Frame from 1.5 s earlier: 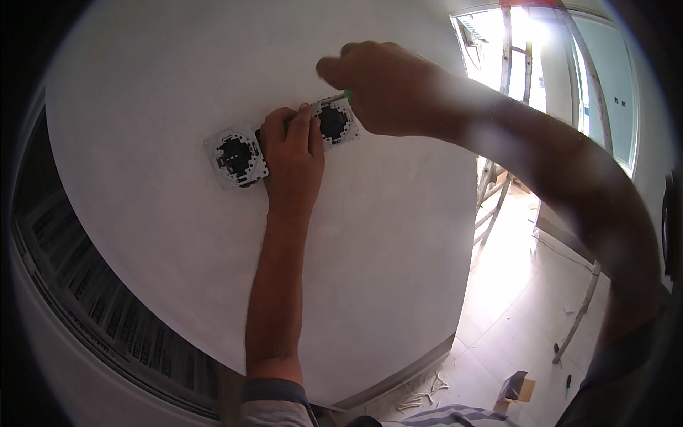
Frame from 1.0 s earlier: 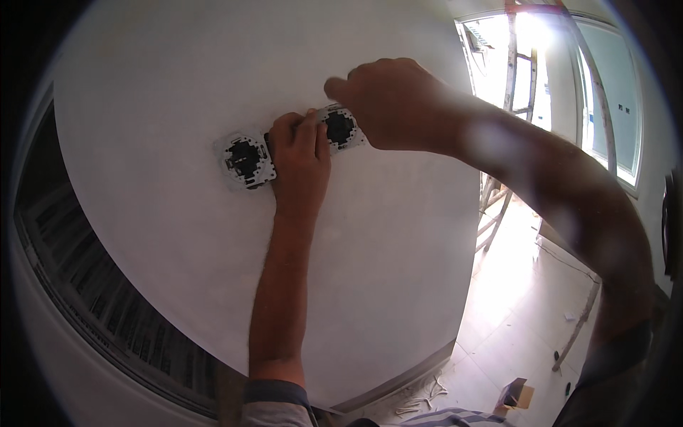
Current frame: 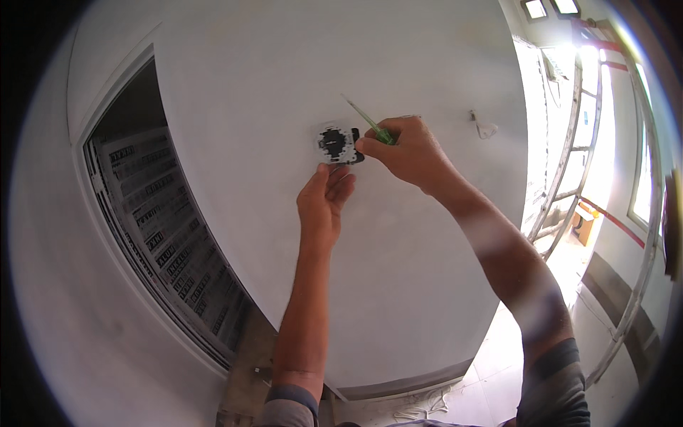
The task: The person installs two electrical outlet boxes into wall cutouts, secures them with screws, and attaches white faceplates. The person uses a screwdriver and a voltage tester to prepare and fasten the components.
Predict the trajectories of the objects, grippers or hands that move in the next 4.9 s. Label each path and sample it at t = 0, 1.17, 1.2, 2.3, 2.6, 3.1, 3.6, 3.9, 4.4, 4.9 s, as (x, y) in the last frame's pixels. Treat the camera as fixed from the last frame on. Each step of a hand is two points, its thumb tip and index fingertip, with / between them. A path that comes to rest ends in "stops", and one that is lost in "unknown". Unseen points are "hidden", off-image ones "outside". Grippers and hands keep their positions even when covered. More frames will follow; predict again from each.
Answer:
green-handled screwdriver: (374, 126) (399, 124) (401, 125) (398, 130) (396, 124) (401, 124) (399, 124) (397, 131) (389, 139) (379, 131)
black outlet mechanism with square metal frame: (334, 143) (365, 139) (366, 139) (369, 144) (367, 135) (374, 137) (371, 139) (364, 148) (356, 157) (352, 151)
left hand: (318, 165)/(335, 166) (371, 149)/(379, 146) (370, 150)/(379, 145) (366, 154)/(378, 160) (368, 142)/(375, 140) (372, 147)/(378, 141) (374, 152)/(380, 151) (344, 167)/(333, 150) (337, 172)/(334, 154) (332, 167)/(328, 154)
right hand: (364, 146)/(378, 154) (386, 136)/(388, 136) (387, 138)/(388, 139) (380, 141)/(382, 143) (379, 136)/(379, 138) (385, 137)/(383, 135) (381, 136)/(383, 134) (377, 143)/(380, 141) (369, 153)/(372, 146) (365, 148)/(370, 151)

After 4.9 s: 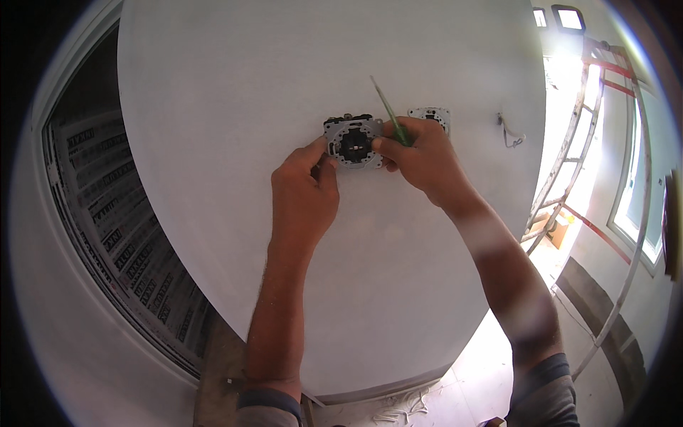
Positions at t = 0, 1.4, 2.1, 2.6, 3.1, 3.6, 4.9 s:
green-handled screwdriver: (395, 122) (382, 118) (388, 137) (385, 150) (387, 161) (406, 156) (388, 159)
left hand: (329, 164)/(324, 145) (332, 173)/(327, 124) (330, 173)/(326, 123) (335, 177)/(322, 125) (337, 180)/(322, 124) (353, 199)/(339, 175) (338, 173)/(331, 121)
right hand: (376, 142)/(380, 147) (369, 137)/(392, 143) (376, 153)/(390, 146) (380, 160)/(375, 139) (382, 164)/(376, 139) (386, 159)/(380, 131) (381, 165)/(374, 138)

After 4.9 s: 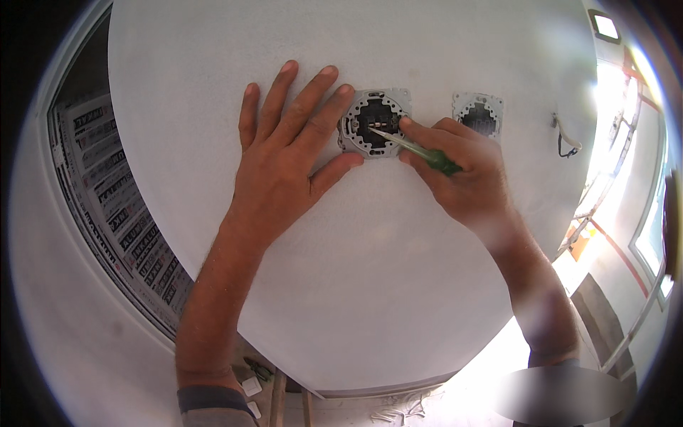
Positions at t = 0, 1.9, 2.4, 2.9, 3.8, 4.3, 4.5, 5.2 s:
green-handled screwdriver: (422, 152) hidden hidden (439, 303) (434, 179) (430, 169) (428, 167) (437, 273)
right hand: (411, 159)/(405, 124) (230, 406)/(231, 406) (232, 398)/(231, 395) (413, 279)/(415, 272) (400, 159)/(394, 147) (395, 158)/(391, 149) (393, 157)/(392, 146) (435, 283)/(434, 266)

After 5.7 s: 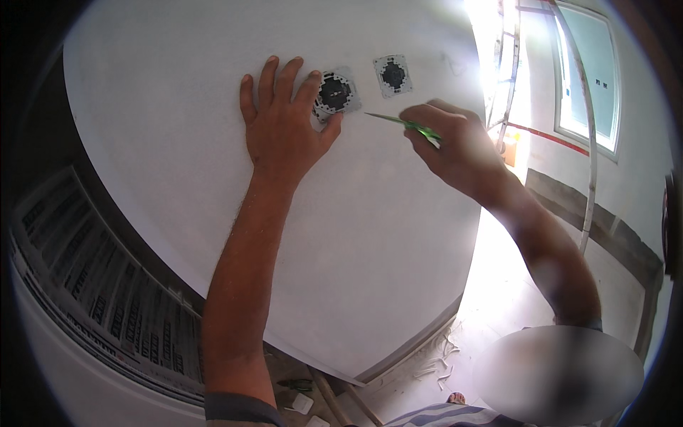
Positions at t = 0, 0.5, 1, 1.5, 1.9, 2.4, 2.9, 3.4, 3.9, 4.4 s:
green-handled screwdriver: (411, 125) (388, 121) (378, 115) (373, 115) (379, 119) (379, 117) (367, 117) stops
right hand: (412, 134)/(407, 122) (388, 125)/(382, 115) (379, 109)/(379, 105) (375, 121)/(382, 111) (374, 116)/(384, 113) (377, 111)/(382, 104) (367, 122)/(373, 112) (371, 118)/(366, 104) (380, 112)/(372, 101) (382, 128)/(380, 116)

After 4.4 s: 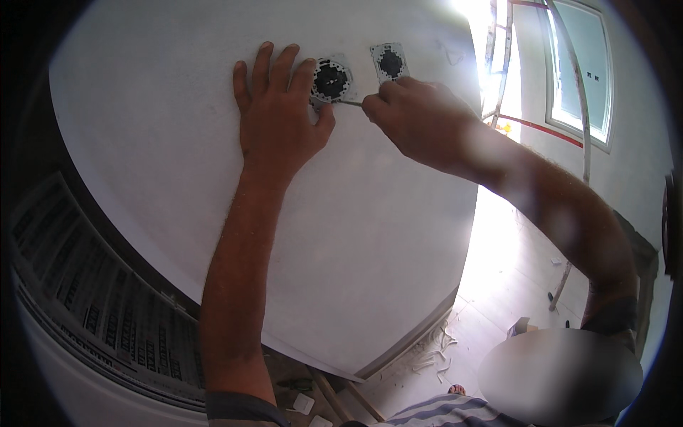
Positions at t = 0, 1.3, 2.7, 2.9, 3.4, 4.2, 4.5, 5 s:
green-handled screwdriver: (363, 105) (381, 99) (463, 373) (434, 366) (378, 361) (408, 110) (354, 55) (339, 57)
left hand: (321, 102)/(312, 63) (327, 104)/(315, 58) outside (310, 421)/(311, 423) (361, 367)/(361, 365) (301, 85)/(291, 72) (304, 83)/(299, 68) (305, 82)/(304, 71)
right hand: (381, 117)/(379, 104) (385, 99)/(385, 96) (462, 378)/(466, 378) (429, 381)/(433, 377) (372, 370)/(369, 364) (389, 115)/(385, 116) (345, 63)/(340, 62) (331, 62)/(330, 64)

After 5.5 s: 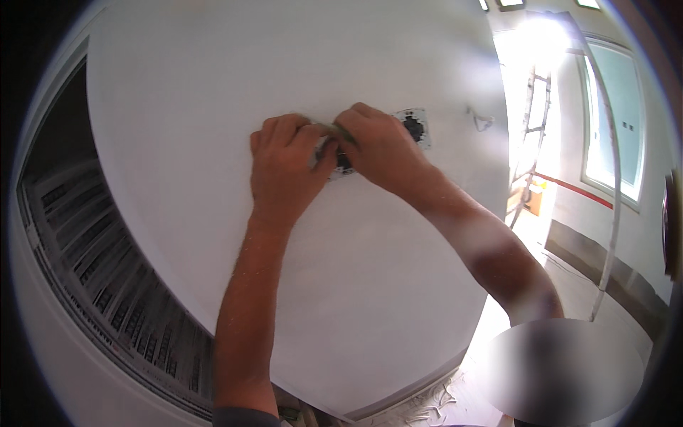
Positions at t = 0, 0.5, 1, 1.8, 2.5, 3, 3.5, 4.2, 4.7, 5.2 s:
green-handled screwdriver: (341, 132) (349, 124) (409, 158) (384, 143) (382, 139) (369, 134) (366, 131) (374, 130) (369, 127) (375, 121)
left hand: (327, 148)/(324, 135) (330, 144)/(327, 131) (330, 144)/(333, 129) (331, 145)/(334, 129) (332, 143)/(334, 128) (333, 142)/(336, 128) (332, 141)/(327, 128) stops
right hand: (344, 138)/(347, 134) (348, 135)/(361, 131) (415, 171)/(394, 133) (392, 150)/(384, 135) (383, 149)/(386, 148) (370, 136)/(378, 134) (360, 134)/(373, 121) (385, 138)/(396, 121) (387, 140)/(399, 130) (385, 124)/(393, 110)

